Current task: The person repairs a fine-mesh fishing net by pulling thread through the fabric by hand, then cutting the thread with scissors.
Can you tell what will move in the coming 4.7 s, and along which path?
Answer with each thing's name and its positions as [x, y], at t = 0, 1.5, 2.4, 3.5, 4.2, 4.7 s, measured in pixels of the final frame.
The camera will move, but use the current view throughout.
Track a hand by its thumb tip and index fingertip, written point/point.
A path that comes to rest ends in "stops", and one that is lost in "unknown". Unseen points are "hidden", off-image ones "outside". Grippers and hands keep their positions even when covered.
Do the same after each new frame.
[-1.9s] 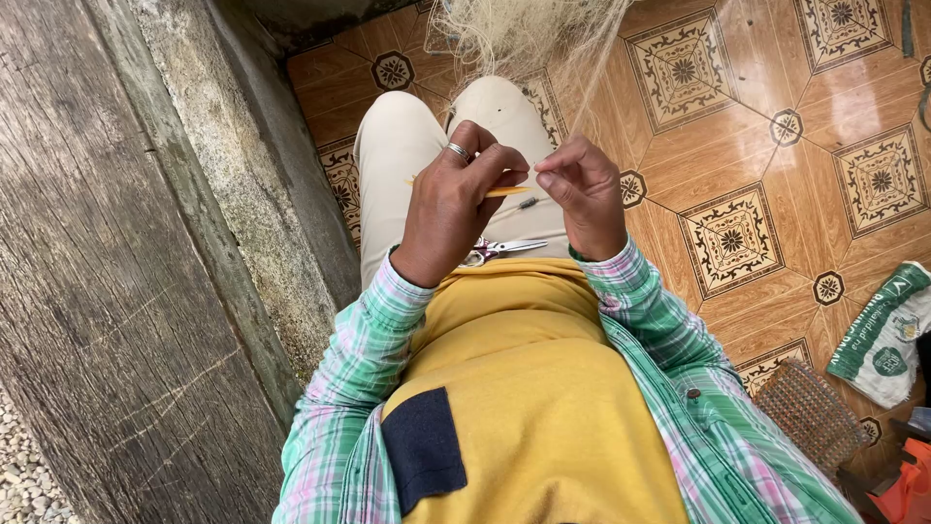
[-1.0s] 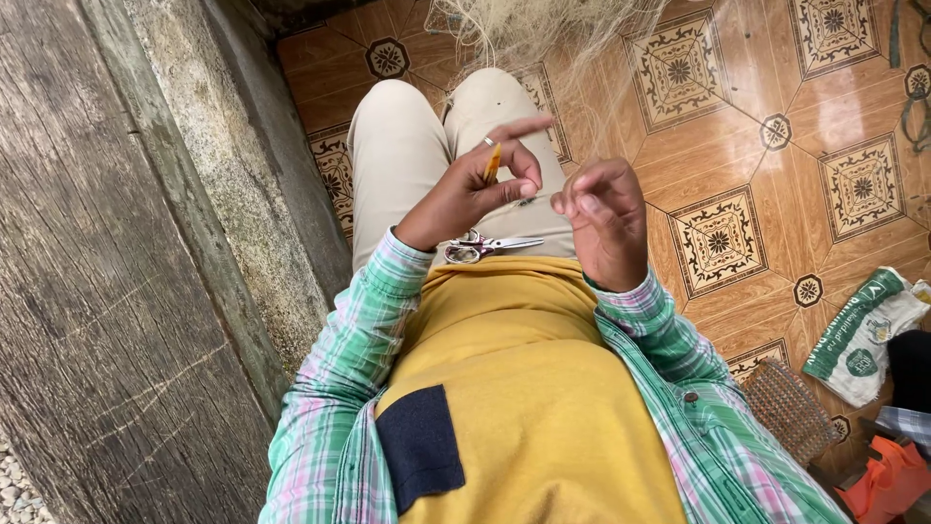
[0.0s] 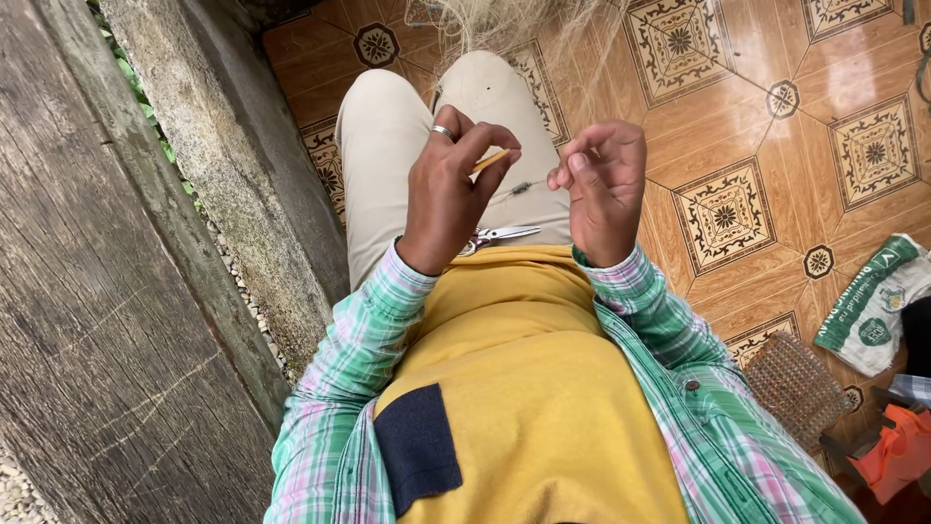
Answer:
orange netting needle: [486, 163] [427, 128] [483, 177] [476, 175] [498, 197] [500, 195]
fine-mesh fishing net: [509, 23] [516, 33] [518, 35] [518, 41] [512, 39] [495, 38]
left hand: [515, 153]/[512, 146] [484, 127]/[477, 136] [520, 154]/[523, 142] [516, 147]/[518, 136] [525, 156]/[527, 146] [527, 155]/[521, 148]
right hand: [577, 155]/[595, 133] [576, 131]/[575, 139] [538, 150]/[538, 137] [532, 147]/[531, 140] [546, 143]/[541, 141] [538, 144]/[539, 133]

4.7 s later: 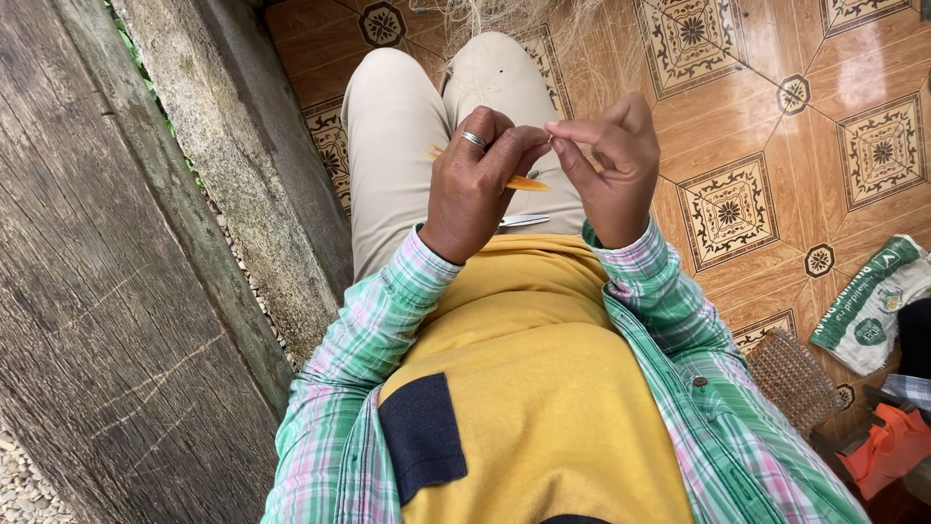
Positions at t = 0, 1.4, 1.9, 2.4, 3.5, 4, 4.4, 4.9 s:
orange netting needle: [515, 182] [529, 193] [509, 168] [500, 116] [539, 139] [543, 136] [562, 130] [559, 127]
fine-mesh fishing net: [516, 17] [518, 21] [518, 18] [528, 1] [528, 1] outside outside outside
left hand: [544, 141]/[538, 134] [546, 147]/[542, 141] [538, 140]/[547, 123] [529, 138]/[501, 57] [535, 150]/[531, 142] [537, 141]/[533, 138] [554, 135]/[556, 128] [570, 130]/[611, 108]
right hand: [555, 130]/[557, 119] [561, 125]/[563, 132] [590, 118]/[584, 125] [595, 114]/[588, 116] [588, 121]/[584, 121] [583, 125]/[581, 125] [590, 123]/[586, 123] [598, 128]/[595, 130]

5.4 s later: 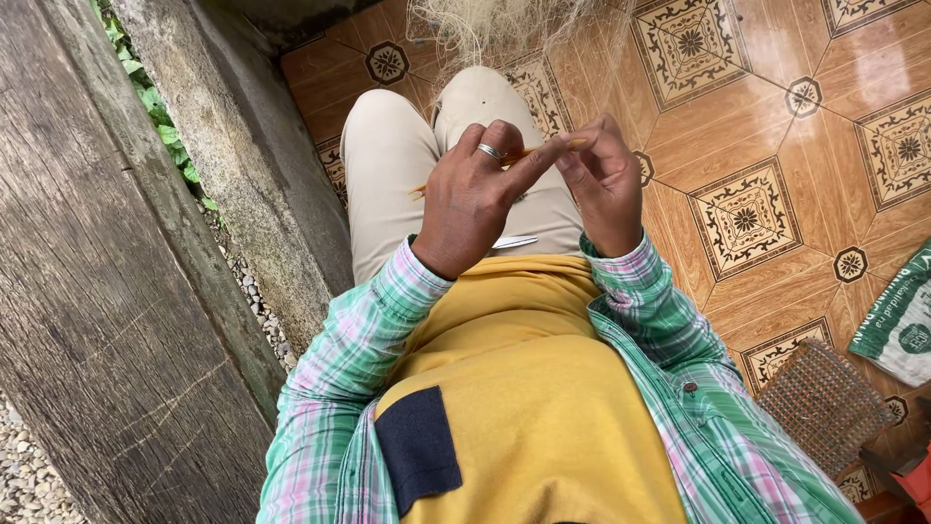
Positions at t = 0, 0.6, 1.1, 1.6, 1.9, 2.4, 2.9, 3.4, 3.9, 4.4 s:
orange netting needle: [516, 157] [515, 158] [539, 158] [538, 165] [535, 175] [593, 264] [646, 358] [641, 360] [538, 172] [516, 177]
left hand: [527, 156]/[566, 138] [525, 157]/[561, 137] [542, 163]/[556, 139] [540, 169]/[550, 157] [552, 187]/[573, 188] [620, 324]/[631, 332] [630, 347]/[650, 340] [627, 364]/[649, 352] [525, 186]/[540, 168] [509, 179]/[521, 173]
right hand: [562, 153]/[559, 150] [552, 153]/[557, 153] [538, 165]/[548, 158] [535, 170]/[542, 167] [532, 166]/[546, 170] [538, 158]/[540, 157] [558, 149]/[559, 146] [570, 146]/[572, 145] [586, 148]/[583, 156] [568, 171]/[568, 176]

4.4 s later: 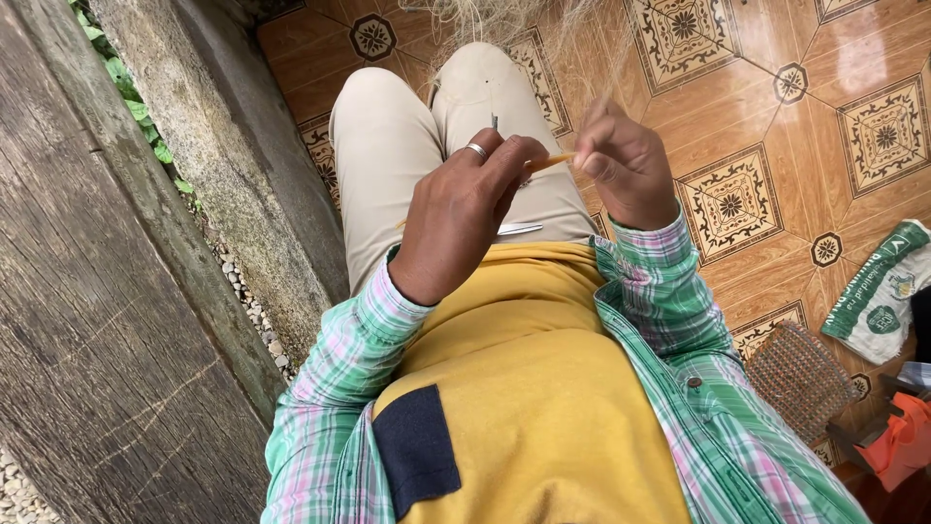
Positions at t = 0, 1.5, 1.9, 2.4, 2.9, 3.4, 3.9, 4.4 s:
orange netting needle: [534, 166] [534, 171] [536, 170] [545, 169] [536, 156] [475, 229] [516, 191] [493, 187]
left hand: [526, 167]/[540, 162] [528, 173]/[541, 165] [533, 175]/[546, 165] [541, 170]/[547, 146] [537, 163]/[549, 146] [477, 219]/[496, 207] [542, 217]/[517, 159] [535, 185]/[541, 202]
right hand: [584, 159]/[581, 164] [585, 149]/[577, 156] [576, 156]/[568, 160] [555, 162]/[556, 160] [543, 160]/[546, 157] [550, 136]/[556, 137] [568, 130]/[573, 129] [555, 146]/[559, 145]

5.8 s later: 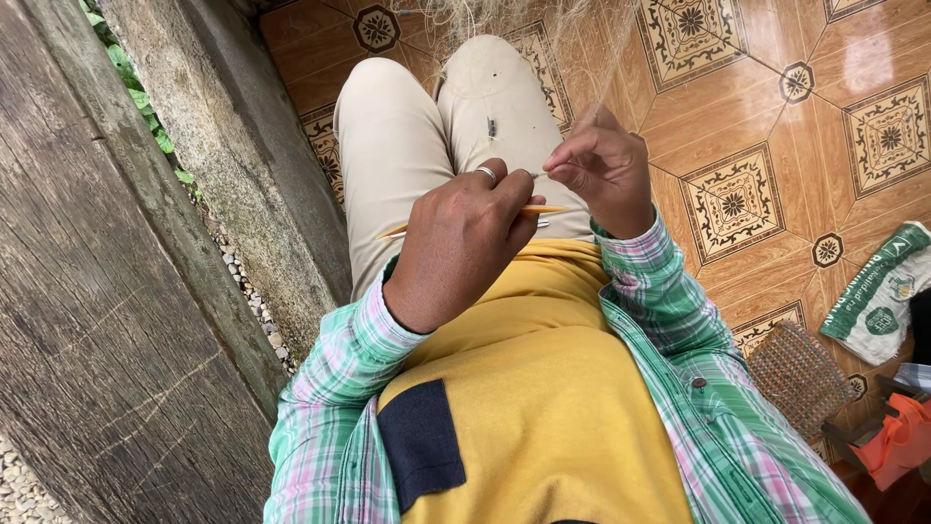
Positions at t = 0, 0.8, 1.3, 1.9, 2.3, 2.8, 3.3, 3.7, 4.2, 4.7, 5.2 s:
orange netting needle: [495, 217] [514, 196] [522, 209] [521, 210] [522, 211] [521, 206] [523, 208] [529, 217] [531, 219] [529, 233] [543, 236]
fine-mesh fishing net: [524, 17] [525, 23] [531, 28] [534, 26] [536, 28] [534, 31] [535, 31] [536, 31] [540, 30] [524, 27] [523, 31]
left hand: [538, 200]/[514, 207] [532, 193]/[514, 199] [537, 206]/[526, 210] [537, 210]/[528, 208] [537, 212]/[531, 210] [537, 208]/[528, 207] [538, 208]/[526, 209] [544, 218]/[535, 217] [548, 220]/[536, 217] [555, 226]/[554, 222] [571, 219]/[585, 205]
right hand: [545, 169]/[546, 164] [539, 183]/[542, 175] [541, 184]/[542, 175] [539, 184]/[541, 175] [540, 192]/[542, 181] [558, 190]/[560, 194] [555, 192]/[567, 194] [553, 191]/[565, 194] [548, 189]/[564, 192] [574, 181]/[557, 187] [586, 182]/[586, 185]

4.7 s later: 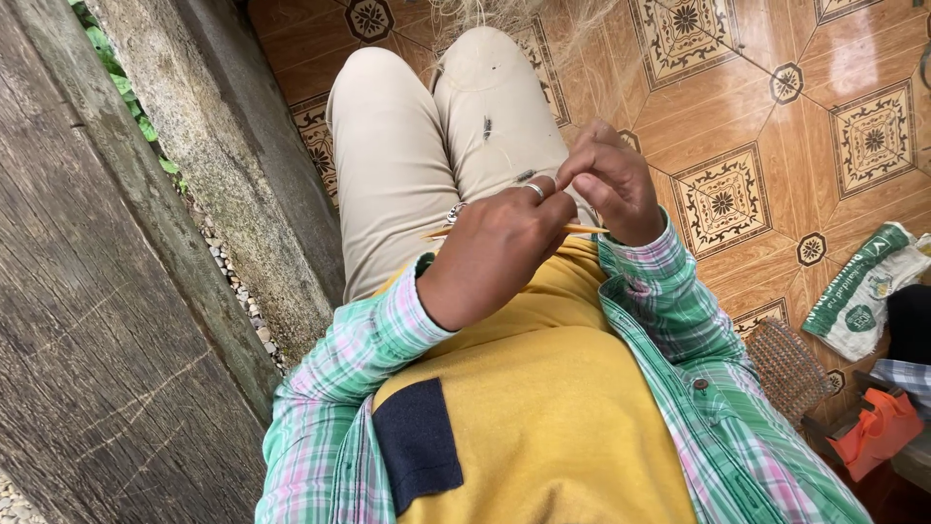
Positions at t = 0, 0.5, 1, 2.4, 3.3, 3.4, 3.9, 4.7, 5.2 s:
orange netting needle: [531, 230] [545, 234] [538, 170] [511, 150] [493, 159] stops
fine-mesh fishing net: [531, 17] [529, 22] [542, 17] [594, 69] outside outside outside [580, 67] [577, 62]
left hand: [558, 224]/[557, 220] [574, 216]/[589, 203] [566, 166]/[590, 144] [550, 155]/[540, 163] [519, 139]/[518, 141] [521, 139]/[520, 142] [534, 156]/[528, 161] [531, 150]/[526, 158] [523, 146]/[521, 151]
right hand: [578, 178]/[559, 184] [589, 179]/[588, 182] [623, 180]/[617, 184] [594, 140]/[566, 168] [609, 122]/[616, 138] [617, 137]/[617, 159] [575, 130]/[542, 132] [576, 125]/[574, 135] [563, 124]/[543, 123]

